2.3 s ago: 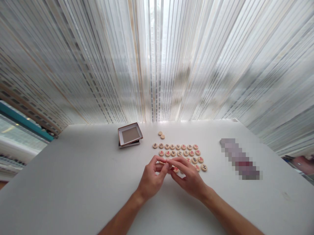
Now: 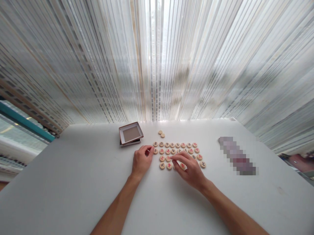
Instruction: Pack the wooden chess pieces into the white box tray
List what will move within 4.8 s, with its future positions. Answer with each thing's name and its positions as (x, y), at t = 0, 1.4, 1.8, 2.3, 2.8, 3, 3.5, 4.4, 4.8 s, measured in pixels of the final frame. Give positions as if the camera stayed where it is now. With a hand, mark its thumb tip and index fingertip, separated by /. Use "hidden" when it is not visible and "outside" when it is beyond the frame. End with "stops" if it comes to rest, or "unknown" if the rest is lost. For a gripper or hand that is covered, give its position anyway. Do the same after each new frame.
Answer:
round wooden chess piece: (160, 133) (161, 135) (173, 148) (172, 156) (169, 163) (169, 163) (169, 162) stops
left hand: (153, 148)/(154, 149) (151, 147)/(153, 148) (155, 151)/(157, 151) (164, 159)/(165, 158) (170, 165)/(169, 162) (170, 165)/(170, 164) (170, 163)/(169, 160) stops
right hand: (175, 162)/(170, 159) (162, 139)/(158, 136) (177, 150)/(172, 148) (175, 159)/(170, 155) (172, 166)/(168, 158) (171, 167)/(168, 160) (171, 167)/(170, 161) (174, 164)/(169, 157) (173, 165)/(168, 157)

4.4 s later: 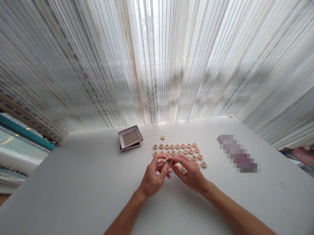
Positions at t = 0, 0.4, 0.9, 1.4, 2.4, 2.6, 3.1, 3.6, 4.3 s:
round wooden chess piece: (169, 162) (170, 162) (171, 162) (172, 164) (172, 164) (171, 164) (168, 166) (156, 156) (156, 161)
left hand: (169, 164)/(168, 159) (170, 164)/(168, 160) (171, 167)/(170, 161) (172, 168)/(171, 162) (172, 168)/(171, 162) (171, 167)/(170, 163) (171, 167)/(167, 165) (158, 156)/(156, 154) (158, 160)/(156, 161)
right hand: (174, 166)/(168, 159) (174, 166)/(168, 159) (174, 165)/(170, 160) (174, 164)/(172, 162) (175, 164)/(172, 162) (174, 168)/(170, 165) (172, 170)/(167, 163) (173, 168)/(169, 164) (173, 169)/(169, 165)

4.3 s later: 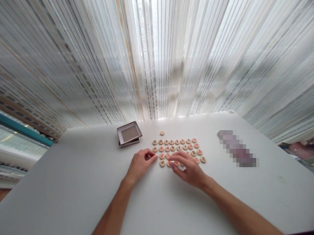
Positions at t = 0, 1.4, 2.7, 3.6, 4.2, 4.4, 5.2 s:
round wooden chess piece: (162, 133) (162, 133) (162, 137) (168, 159) stops
left hand: (157, 156)/(156, 157) (156, 159)/(155, 155) (156, 152)/(156, 152) (171, 162)/(169, 160) (170, 161)/(169, 157) (171, 162)/(170, 160) (167, 159)/(168, 161)
right hand: (172, 165)/(168, 161) (176, 156)/(173, 154) (163, 140)/(160, 137) (171, 166)/(168, 160) (173, 164)/(169, 160) (174, 162)/(170, 159) (172, 164)/(167, 157)

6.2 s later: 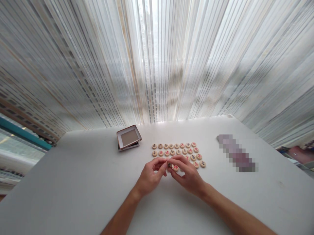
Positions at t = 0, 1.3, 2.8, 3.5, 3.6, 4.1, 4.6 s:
round wooden chess piece: (170, 165) (169, 164) (153, 156) (153, 168) stops
left hand: (168, 164)/(170, 163) (168, 165)/(166, 162) (155, 157)/(154, 153) (156, 169)/(155, 168) (157, 170)/(156, 169) (156, 168)/(155, 169) (156, 167)/(154, 167)
right hand: (172, 169)/(167, 161) (172, 168)/(167, 161) (172, 170)/(166, 164) (172, 170)/(167, 168) (172, 170)/(167, 168) (170, 174)/(163, 171) (167, 178)/(163, 176)

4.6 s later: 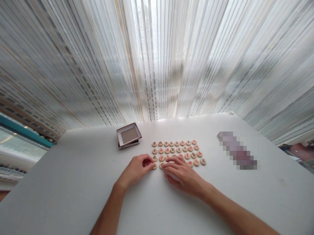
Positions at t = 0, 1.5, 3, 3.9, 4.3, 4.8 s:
dark red box lid: (129, 134) (129, 134) (129, 134) (132, 130) (167, 142) (174, 132)
left hand: (156, 164)/(154, 165) (156, 161)/(152, 162) (140, 147)/(140, 144) (131, 143)/(130, 141) (158, 156)/(159, 153) (133, 143)/(132, 140)
right hand: (167, 175)/(163, 174) (165, 180)/(163, 172) (182, 151)/(179, 150) (183, 149)/(179, 147) (178, 157)/(173, 152) (183, 145)/(179, 143)

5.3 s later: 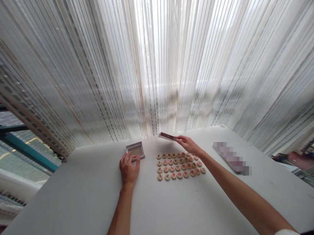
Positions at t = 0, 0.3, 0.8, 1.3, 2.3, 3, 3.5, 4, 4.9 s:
dark red box lid: (168, 136) (174, 129) (166, 140) stops
white box tray: (135, 152) (135, 152) (135, 152) (135, 151) (181, 215) (178, 206) stops
left hand: (139, 156)/(137, 157) (139, 157)/(137, 157) (138, 159)/(138, 157) (138, 159)/(138, 159) outside/(181, 233) outside/(164, 202) (172, 232)/(165, 198) (169, 225)/(161, 195) (165, 155)/(165, 153)
right hand: (177, 140)/(174, 140) (183, 136)/(179, 138) (174, 145)/(172, 146) (187, 162)/(183, 159) (196, 204)/(190, 189) (197, 209)/(191, 192) (195, 231)/(188, 200) (195, 227)/(188, 199) (194, 226)/(188, 199)

